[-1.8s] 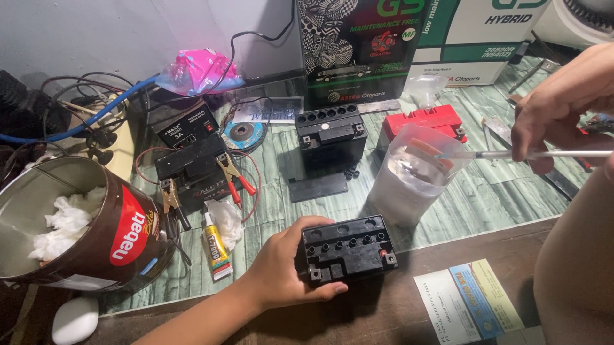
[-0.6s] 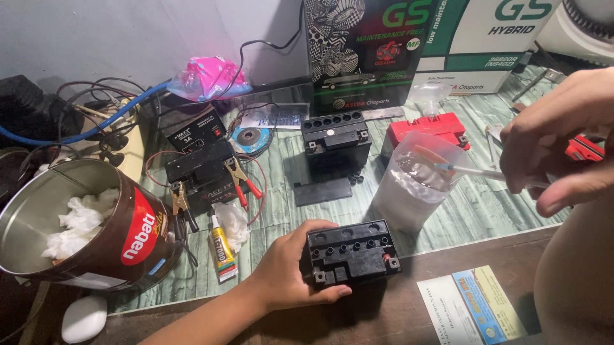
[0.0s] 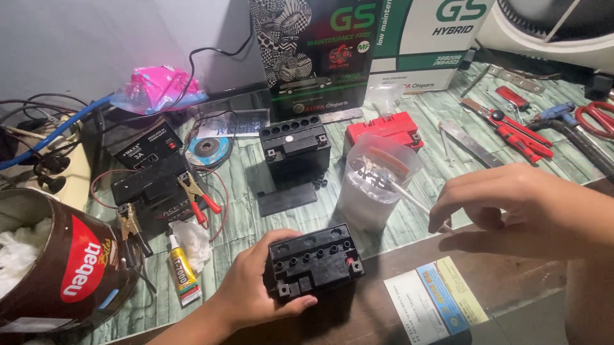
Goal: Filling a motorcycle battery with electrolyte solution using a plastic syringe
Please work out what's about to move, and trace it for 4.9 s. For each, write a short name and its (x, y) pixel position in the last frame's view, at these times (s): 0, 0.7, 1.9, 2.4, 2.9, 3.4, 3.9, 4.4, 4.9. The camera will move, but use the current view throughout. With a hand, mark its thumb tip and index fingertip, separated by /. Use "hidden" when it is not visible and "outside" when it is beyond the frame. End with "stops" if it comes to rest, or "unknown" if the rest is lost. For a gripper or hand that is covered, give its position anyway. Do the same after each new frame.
thin plastic syringe: (418, 205) (417, 215) (368, 187) (309, 227) (303, 234) (298, 233) (299, 232) (298, 241) (297, 246)
left hand: (313, 303)/(299, 240) (313, 302)/(299, 239) (312, 304)/(298, 241) (308, 305)/(297, 240) (307, 306)/(297, 240) (308, 306)/(297, 239) (307, 306)/(297, 239) (307, 306)/(298, 239) (300, 314)/(297, 237)
right hand: (446, 248)/(438, 236) (426, 253)/(429, 242) (388, 192)/(379, 193) (317, 227)/(308, 229) (310, 230)/(302, 234) (306, 226)/(299, 231) (307, 224)/(300, 226) (298, 240)/(309, 245) (294, 251)/(307, 251)

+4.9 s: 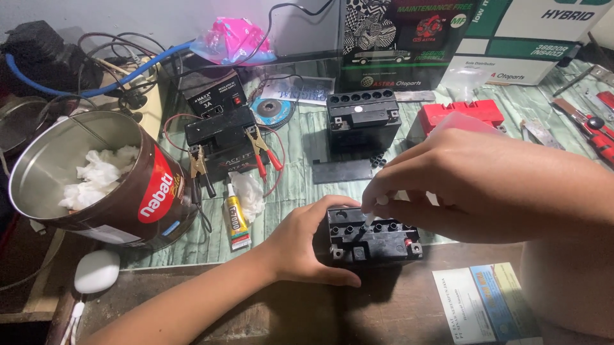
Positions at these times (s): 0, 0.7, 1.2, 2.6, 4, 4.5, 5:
thin plastic syringe: (374, 211) (374, 215) (371, 211) (376, 193) stops
left hand: (355, 280)/(357, 208) (366, 230)/(369, 216) (366, 220)/(360, 223) (373, 275)/(367, 206) (374, 268)/(366, 206) (375, 268)/(366, 206) (375, 268)/(367, 211)
right hand: (373, 214)/(380, 218) (377, 217)/(369, 220) (378, 204)/(392, 210) (393, 191)/(373, 173) (379, 215)/(380, 204) (379, 213)/(377, 205) (387, 235)/(394, 226)

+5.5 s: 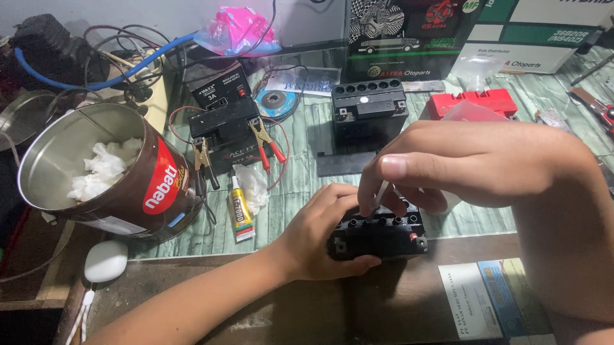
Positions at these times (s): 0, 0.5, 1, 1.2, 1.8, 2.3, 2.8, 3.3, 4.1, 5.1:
thin plastic syringe: (380, 195) (415, 179) outside outside outside outside outside outside (593, 141) (508, 139)
right hand: (384, 171)/(374, 218) (461, 123)/(398, 208) outside outside outside outside outside outside outside/(605, 148) (535, 122)/(500, 133)

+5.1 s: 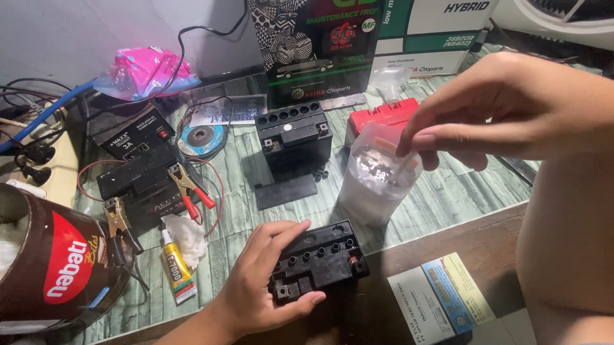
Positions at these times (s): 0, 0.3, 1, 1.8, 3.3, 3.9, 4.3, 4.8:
thin plastic syringe: (407, 159) (418, 128) (321, 227) (302, 243) (308, 238) (306, 231) (307, 227) (315, 221)
left hand: (322, 294)/(304, 226) (322, 294)/(305, 226) (322, 297)/(291, 232) (320, 296)/(295, 240) (300, 256)/(299, 252) (301, 256)/(299, 253) (302, 257)/(300, 253) (282, 281)/(301, 238)
right hand: (423, 142)/(400, 153) (436, 112)/(421, 118) (336, 221)/(324, 218) (296, 250)/(321, 238) (311, 228)/(350, 220) (304, 209)/(313, 211) (296, 200)/(310, 196) (323, 236)/(300, 188)

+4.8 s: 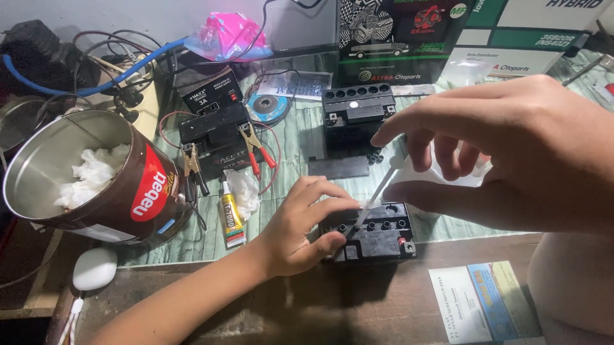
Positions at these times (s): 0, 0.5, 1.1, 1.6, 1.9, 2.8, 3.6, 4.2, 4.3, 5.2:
left hand: (340, 240)/(358, 208) (365, 273)/(358, 201) (368, 268)/(359, 204) (365, 272)/(357, 205) (367, 268)/(358, 205) stops
right hand: (395, 201)/(380, 152) (389, 199)/(378, 172) (393, 204)/(399, 190) (405, 238)/(411, 218) (384, 279)/(377, 212) (377, 269)/(378, 194) stops

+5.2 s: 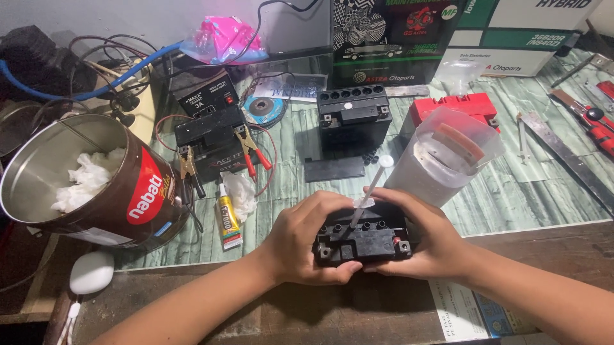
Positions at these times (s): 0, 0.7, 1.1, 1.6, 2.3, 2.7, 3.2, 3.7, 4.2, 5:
thin plastic syringe: (368, 194) (368, 194) (368, 194) (368, 194) (368, 194) (368, 194) (368, 194) (370, 191) (355, 202) (353, 204)
right hand: (371, 271)/(371, 195) (371, 269)/(369, 203) (371, 270)/(368, 198) (371, 270)/(368, 206) (369, 270)/(366, 207) (376, 269)/(368, 205) (398, 252)/(391, 177) (382, 140)/(337, 173) (351, 171)/(352, 222) (344, 177)/(357, 223)

